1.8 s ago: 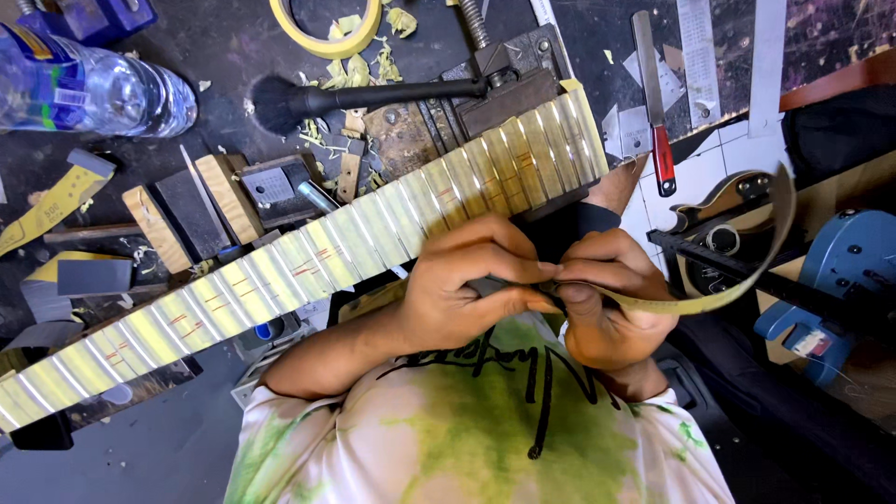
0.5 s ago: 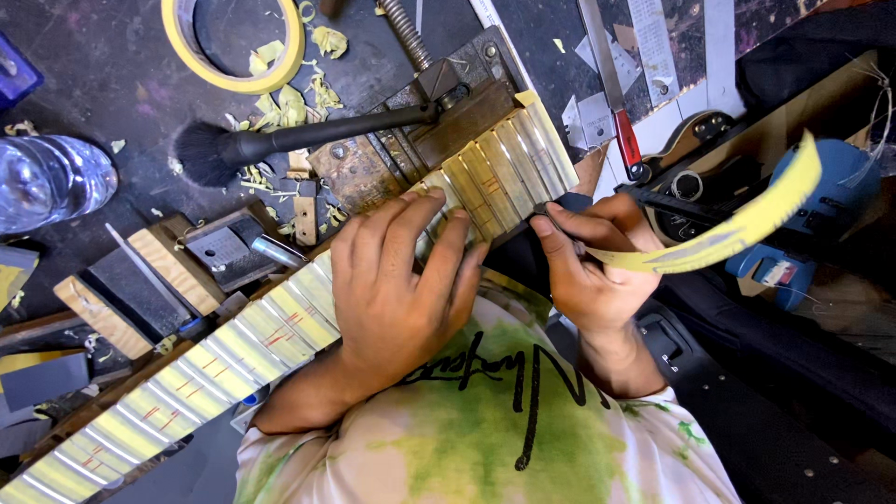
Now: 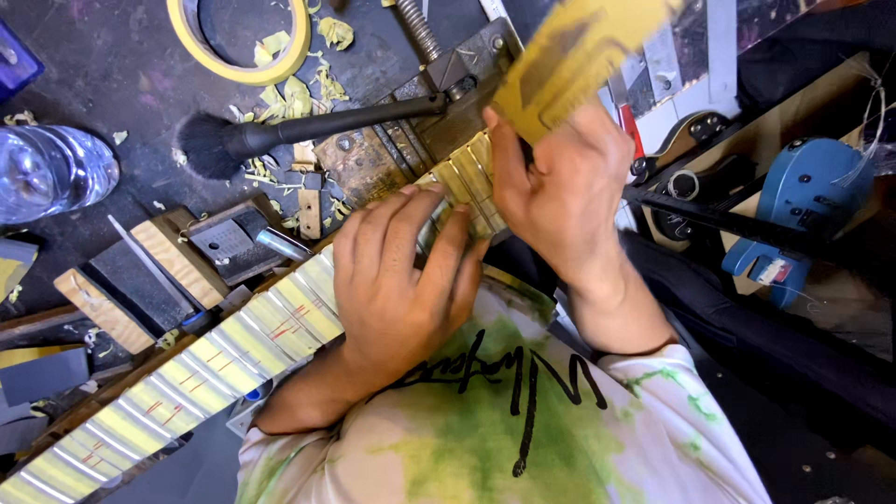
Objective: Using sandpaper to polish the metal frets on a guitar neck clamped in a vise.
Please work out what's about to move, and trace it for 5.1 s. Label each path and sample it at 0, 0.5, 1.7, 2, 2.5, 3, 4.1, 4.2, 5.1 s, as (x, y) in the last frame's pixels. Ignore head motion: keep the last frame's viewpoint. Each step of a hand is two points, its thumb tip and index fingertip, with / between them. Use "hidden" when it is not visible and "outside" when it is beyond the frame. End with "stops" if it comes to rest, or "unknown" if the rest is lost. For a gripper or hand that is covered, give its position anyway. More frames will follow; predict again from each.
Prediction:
yellow-backed sandpaper strip: (577, 53) (559, 52) (684, 192) (692, 173) (686, 244) (683, 259) (562, 47) (569, 67) (678, 247)
right hand: (488, 121)/(511, 157) (499, 122)/(501, 127) (536, 190)/(541, 188) (532, 177)/(536, 171) (535, 198)/(546, 186) (536, 200)/(557, 196) (511, 127)/(509, 121) (516, 138)/(511, 129) (546, 204)/(558, 201)

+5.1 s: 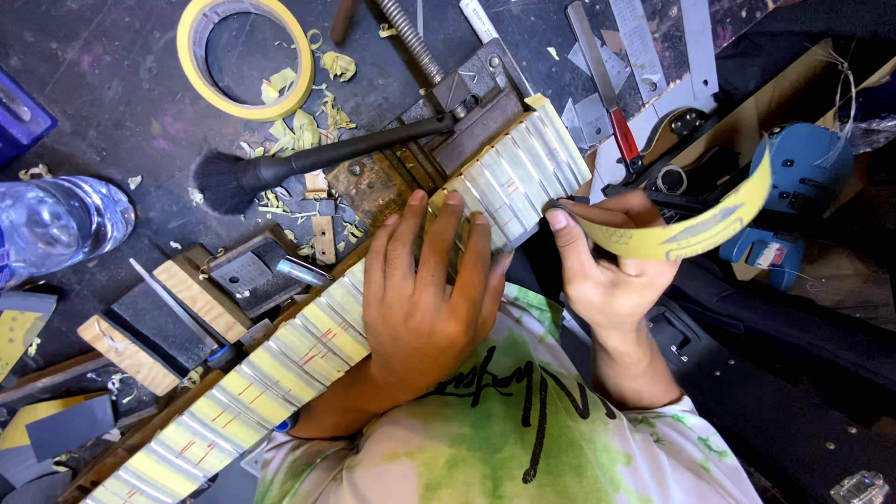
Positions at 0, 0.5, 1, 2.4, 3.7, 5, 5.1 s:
yellow-backed sandpaper strip: (686, 238) (602, 76) (650, 92) (521, 53) (692, 216) (546, 59) (654, 128)
right hand: (553, 210)/(564, 206) (514, 143)/(516, 144) (518, 154)/(521, 145) (501, 130)/(509, 127) (548, 210)/(571, 222) (514, 129)/(516, 134) (536, 176)/(550, 186)

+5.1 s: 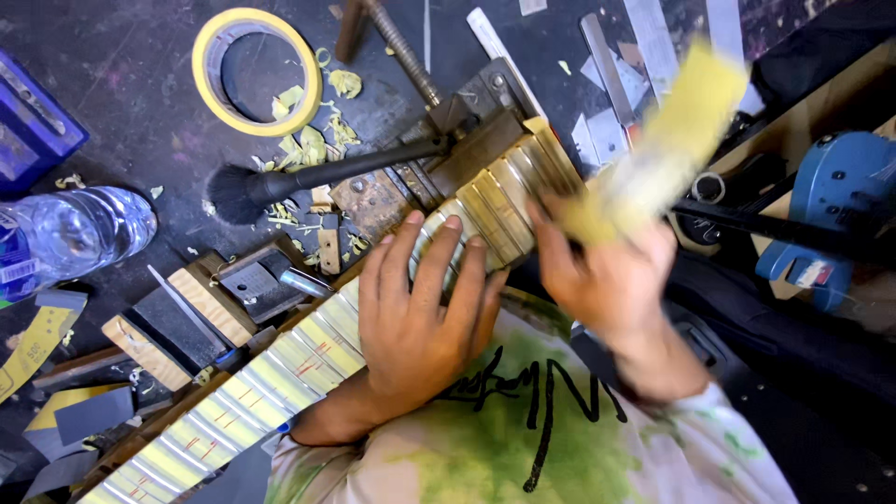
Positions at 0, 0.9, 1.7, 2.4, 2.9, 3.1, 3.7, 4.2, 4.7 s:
yellow-backed sandpaper strip: (655, 154) (724, 291) (550, 67) (696, 232) (678, 192) (596, 93) (733, 335) (750, 394) (719, 334)
right hand: (531, 199)/(545, 209) (557, 242)/(565, 229) (498, 153)/(502, 161) (536, 210)/(548, 217) (525, 205)/(545, 198) (520, 176)/(522, 161) (575, 269)/(583, 265) (580, 313)/(582, 307) (577, 296)/(579, 289)

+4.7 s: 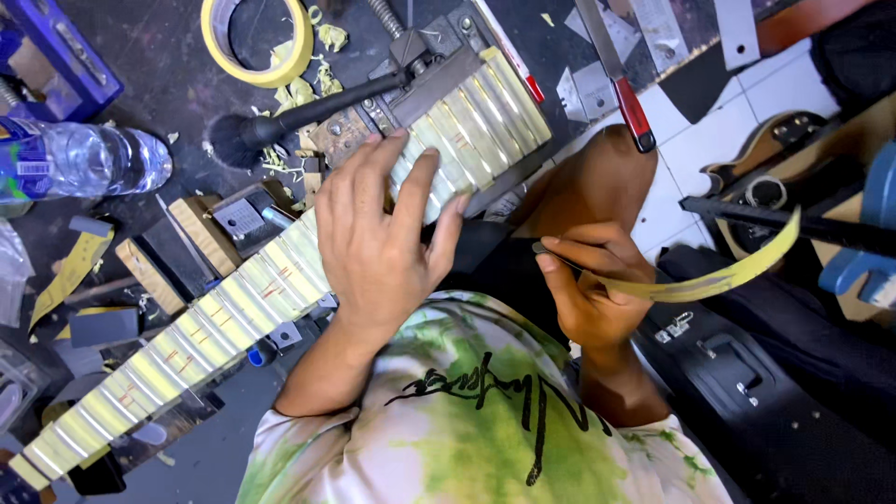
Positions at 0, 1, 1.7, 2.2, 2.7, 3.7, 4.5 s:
yellow-backed sandpaper strip: (700, 287) (710, 186) (660, 166) (647, 146) (591, 34) (676, 286) (672, 327)
left hand: (465, 190)/(431, 157) (454, 198)/(510, 163) (479, 197)/(483, 177) (456, 191)/(479, 176) (466, 191)/(473, 179) (498, 317)/(512, 287) (520, 335)/(523, 322)
right hand: (549, 247)/(551, 239) (565, 191)/(571, 177) (511, 170)/(525, 170) (515, 155)/(524, 157) (480, 116)/(486, 119) (513, 307)/(539, 304) (514, 322)/(531, 328)

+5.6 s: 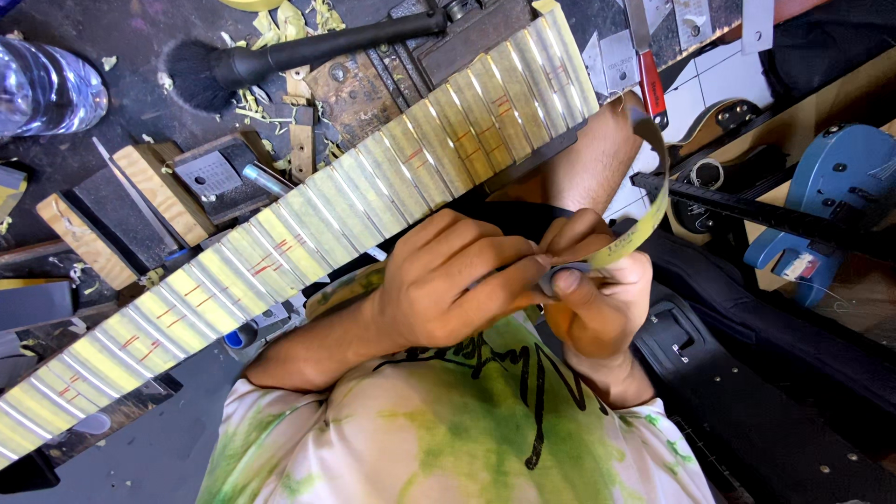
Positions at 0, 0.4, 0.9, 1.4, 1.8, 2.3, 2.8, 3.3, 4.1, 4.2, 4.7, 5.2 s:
yellow-backed sandpaper strip: (633, 238) (669, 266) (697, 374) (703, 232) (700, 237) (695, 236) (710, 233) (696, 233) (702, 203) (688, 252) (673, 164) (641, 21)
left hand: (556, 286)/(547, 266) (558, 306)/(545, 273) (526, 304)/(521, 318) (426, 258)/(404, 225) (415, 233)/(411, 211) (411, 229)/(408, 210) (416, 220)/(410, 207) (421, 213)/(412, 196) (452, 198)/(408, 147) stops
right hand: (558, 272)/(552, 267) (558, 270)/(558, 273) (525, 302)/(526, 302) (548, 169)/(558, 163) (533, 149)/(541, 143) (532, 145)/(537, 129) (528, 141)/(538, 130) (522, 125)/(529, 123) (524, 132)/(536, 121) (521, 122)/(530, 119) (510, 105)/(564, 65) (499, 93)/(509, 87)

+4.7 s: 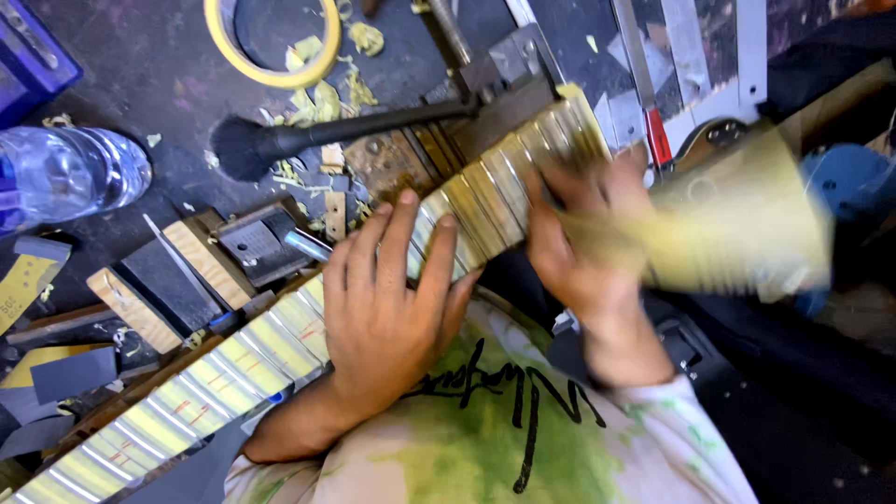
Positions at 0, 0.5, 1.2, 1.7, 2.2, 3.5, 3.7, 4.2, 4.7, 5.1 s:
yellow-backed sandpaper strip: (693, 238) (656, 109) (701, 240) (703, 248) (732, 290) (710, 243) (694, 169) (681, 137) (587, 57) (666, 163)
right hand: (535, 178)/(587, 147) (525, 167)/(533, 161) (547, 198)/(552, 188) (554, 225)/(562, 216) (546, 233)/(564, 231) (544, 199)/(560, 186) (531, 164)/(535, 155) (524, 147)/(530, 150) (519, 132)/(513, 135) (532, 167)/(529, 148)

